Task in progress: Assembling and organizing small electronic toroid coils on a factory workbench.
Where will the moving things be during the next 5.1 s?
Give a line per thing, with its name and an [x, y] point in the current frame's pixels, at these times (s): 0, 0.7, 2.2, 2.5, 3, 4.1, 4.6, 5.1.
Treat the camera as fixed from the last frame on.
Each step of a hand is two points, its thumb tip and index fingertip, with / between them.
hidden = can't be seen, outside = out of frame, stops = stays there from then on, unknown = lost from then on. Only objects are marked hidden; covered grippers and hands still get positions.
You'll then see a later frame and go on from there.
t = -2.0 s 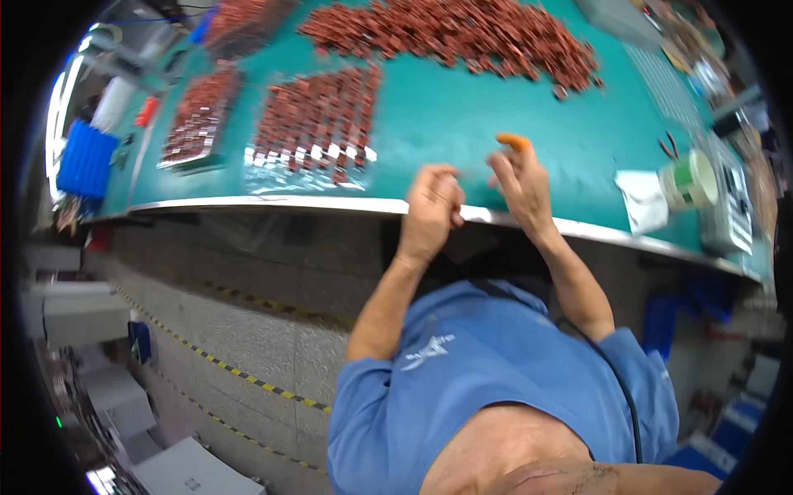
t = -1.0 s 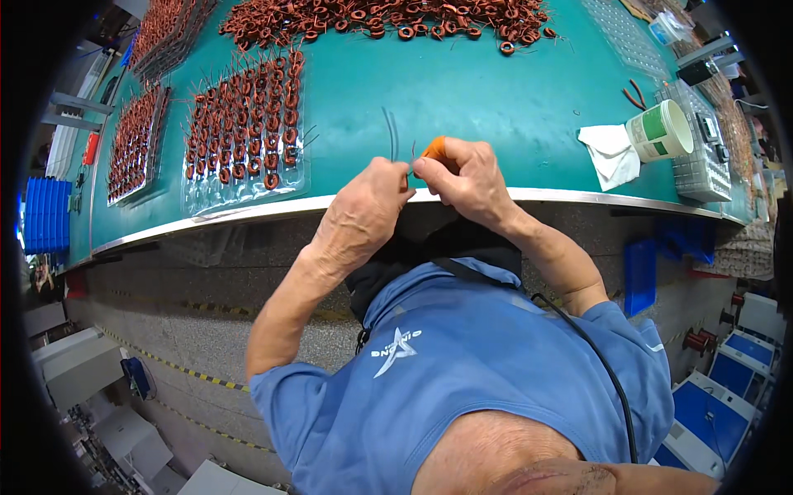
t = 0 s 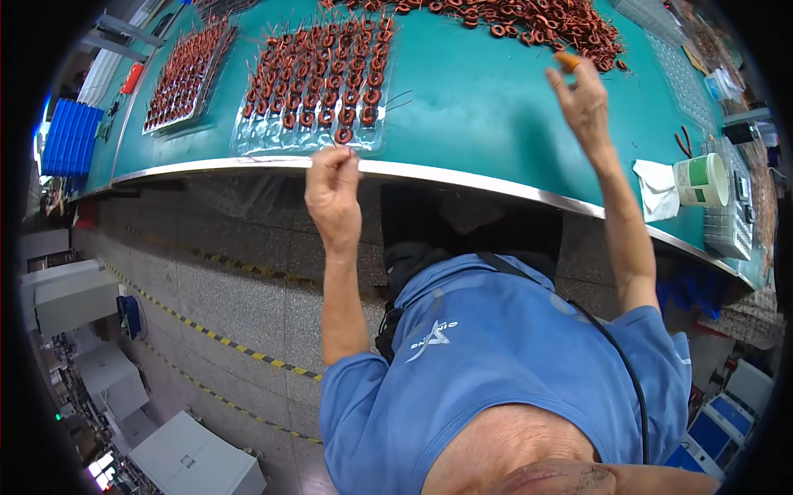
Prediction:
copper-wound toroid coil: [348, 153] [358, 143] [367, 137] stops
copper-wound toroid coil: hidden [582, 66] [523, 155] [497, 116] [502, 139] [480, 141] [490, 152] [520, 146]
left hand: [356, 157]/[355, 154] [354, 137]/[348, 133] [515, 133]/[525, 137] [503, 120]/[511, 103] [511, 144]/[509, 124] [479, 135]/[485, 134] [493, 162]/[493, 143] [519, 153]/[525, 140]
right hand: [545, 72]/[555, 60] [573, 72]/[581, 58] [563, 139]/[558, 133] [568, 119]/[550, 106] [540, 133]/[525, 137] [545, 126]/[528, 126] [513, 140]/[505, 155] [546, 141]/[539, 154]

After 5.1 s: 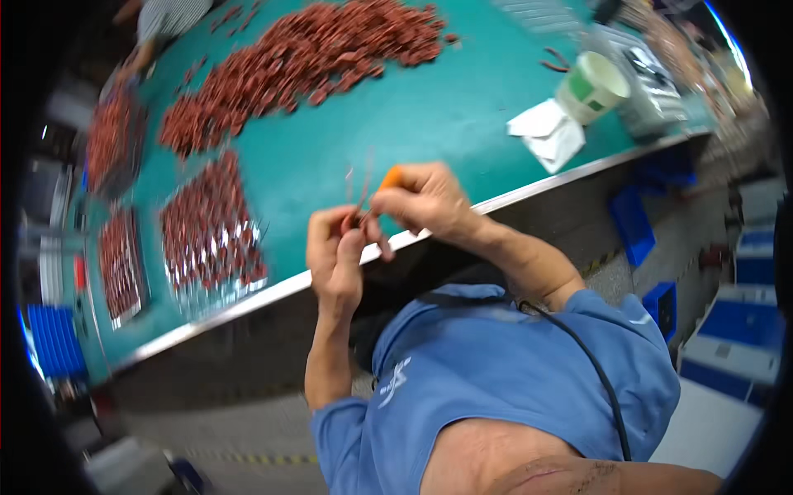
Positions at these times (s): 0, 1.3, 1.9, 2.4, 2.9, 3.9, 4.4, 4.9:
copper-wound toroid coil: [353, 223] [239, 285] [231, 297] hidden hidden hidden [232, 296] [232, 296]
copper-wound toroid coil: hidden hidden hidden [382, 44] [369, 89] [337, 235] [328, 223] [337, 226]
left hand: [351, 233]/[354, 214] [233, 289]/[229, 288] [224, 300]/[221, 294] [217, 305]/[210, 300] [326, 209]/[333, 194] [329, 234]/[338, 231] [328, 215]/[347, 209] [329, 221]/[341, 213]
right hand: [372, 200]/[378, 211] [391, 63]/[388, 51] [389, 73]/[383, 64] [395, 49]/[390, 43] [339, 209]/[324, 200] [345, 227]/[348, 221] [371, 230]/[360, 219] [351, 228]/[351, 218]

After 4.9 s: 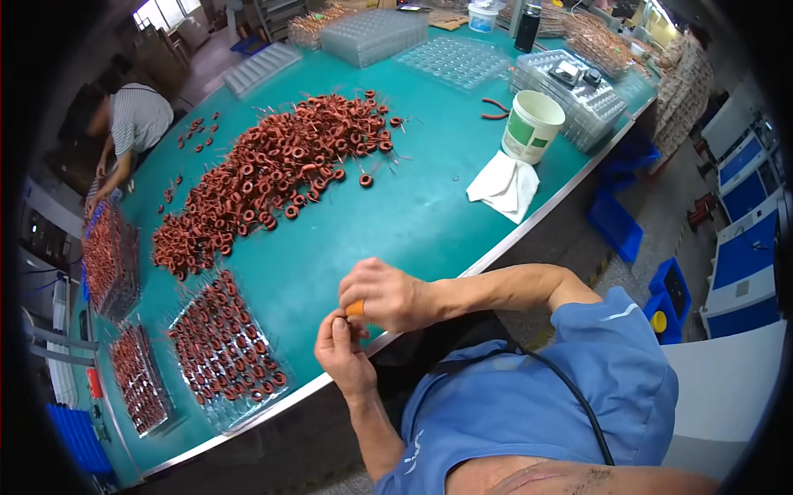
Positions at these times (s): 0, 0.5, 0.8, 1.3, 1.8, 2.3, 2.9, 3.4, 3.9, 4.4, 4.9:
copper-wound toroid coil: [342, 321] [328, 325] [327, 342] [335, 359] [340, 344] [356, 357] [344, 361] [329, 348] [348, 338] [329, 348] [329, 357]
left hand: [334, 317]/[343, 307] [327, 324]/[328, 316] [334, 338]/[323, 321] [343, 349]/[330, 337] [325, 340]/[358, 332] [361, 347]/[369, 328] [354, 350]/[356, 335] [339, 335]/[335, 326] [365, 335]/[351, 319] [341, 339]/[330, 328] [335, 353]/[335, 339]
right hand: [355, 321]/[353, 312] [335, 303]/[332, 309] [352, 313]/[343, 303] [344, 320]/[350, 331] [346, 311]/[348, 307] [358, 307]/[357, 314] [363, 317]/[360, 323] [357, 304]/[356, 306] [359, 305]/[366, 314] [344, 314]/[356, 314] [338, 323]/[334, 316]

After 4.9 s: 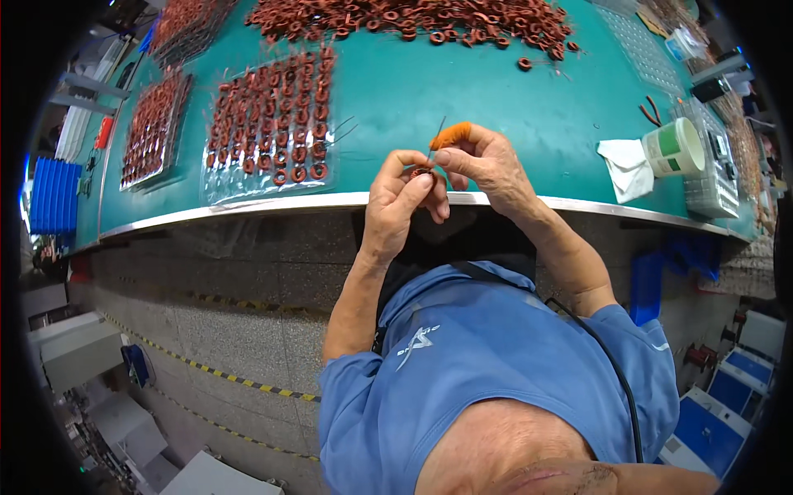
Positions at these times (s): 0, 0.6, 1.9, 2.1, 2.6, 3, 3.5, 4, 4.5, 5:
copper-wound toroid coil: [420, 173] [259, 176] [269, 175] stops
copper-wound toroid coil: [524, 64] [532, 59] [447, 151] [446, 154] [451, 168] [436, 176] [279, 174] [240, 177] [249, 180] [261, 174]
left hand: [423, 175]/[431, 163] [259, 171]/[257, 168] [440, 142]/[451, 130] [446, 149]/[458, 138] [452, 165]/[466, 155] [448, 184]/[447, 162] [276, 178]/[282, 169] [236, 174]/[234, 174] [252, 174]/[250, 171] [325, 165]/[321, 152]
right hand: [447, 151]/[440, 145] [538, 65]/[543, 54] [474, 174]/[467, 135] [476, 165]/[473, 135] [472, 143]/[467, 129] [476, 145]/[472, 132] [512, 84]/[505, 88] [552, 49]/[554, 36] [557, 47]/[557, 37] [571, 34]/[568, 27]

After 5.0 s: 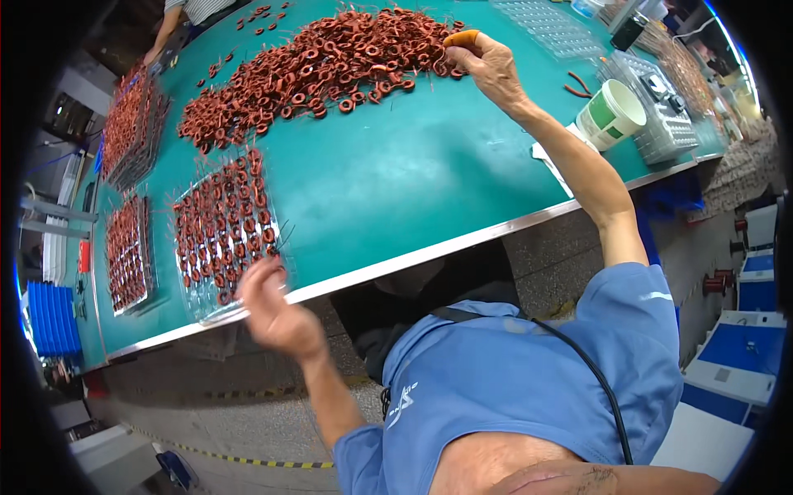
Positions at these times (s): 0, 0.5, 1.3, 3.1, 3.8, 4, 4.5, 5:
copper-wound toroid coil: [451, 63] [384, 164] hidden [364, 205] [369, 221] [369, 224] [368, 216] [376, 226]
left hand: [272, 275]/[264, 265] [389, 151]/[394, 142] [348, 154]/[365, 155] [353, 199]/[378, 199] [375, 211]/[381, 204] [376, 216]/[384, 212] [375, 212]/[370, 203] [393, 235]/[376, 220]
right hand: [450, 49]/[446, 43] [407, 118]/[398, 104] [382, 124]/[374, 136] [385, 165]/[379, 171] [390, 194]/[393, 190] [398, 195]/[388, 192] [395, 193]/[391, 202] [393, 218]/[404, 219]

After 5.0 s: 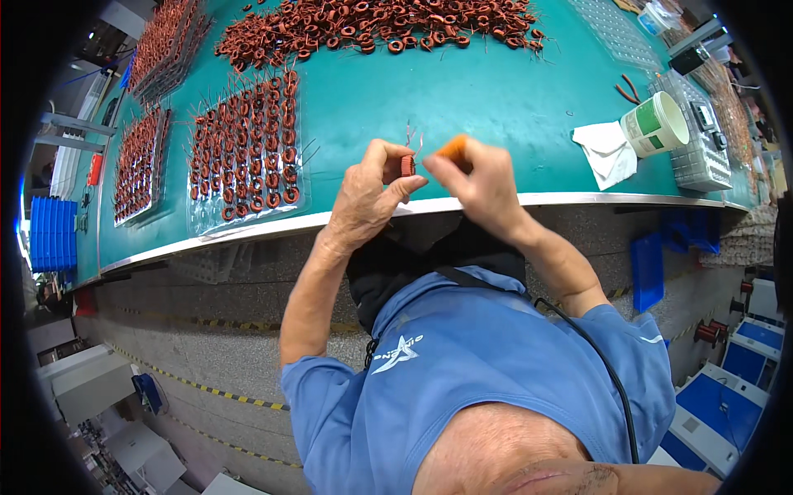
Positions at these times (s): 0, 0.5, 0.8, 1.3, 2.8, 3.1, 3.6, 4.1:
copper-wound toroid coil: [408, 166] [384, 177] [240, 212] [207, 205] stops
copper-wound toroid coil: hidden hidden hidden hidden [441, 90] [431, 93] [450, 95] [416, 99]
copper-wound toroid coil: hidden hidden hidden hidden [469, 94] [450, 97] hidden hidden
left hand: [423, 179]/[409, 161] [390, 179]/[396, 163] [252, 207]/[247, 204] [210, 198]/[207, 196] [440, 93]/[446, 94] [432, 91]/[438, 90] [448, 86]/[459, 91] [414, 91]/[424, 95]
right hand: [429, 161]/[438, 165] [415, 146]/[418, 163] [490, 82]/[484, 84] [513, 52]/[519, 36] [475, 60]/[467, 48] [457, 65]/[452, 62] [462, 85]/[468, 78] [435, 80]/[441, 88]

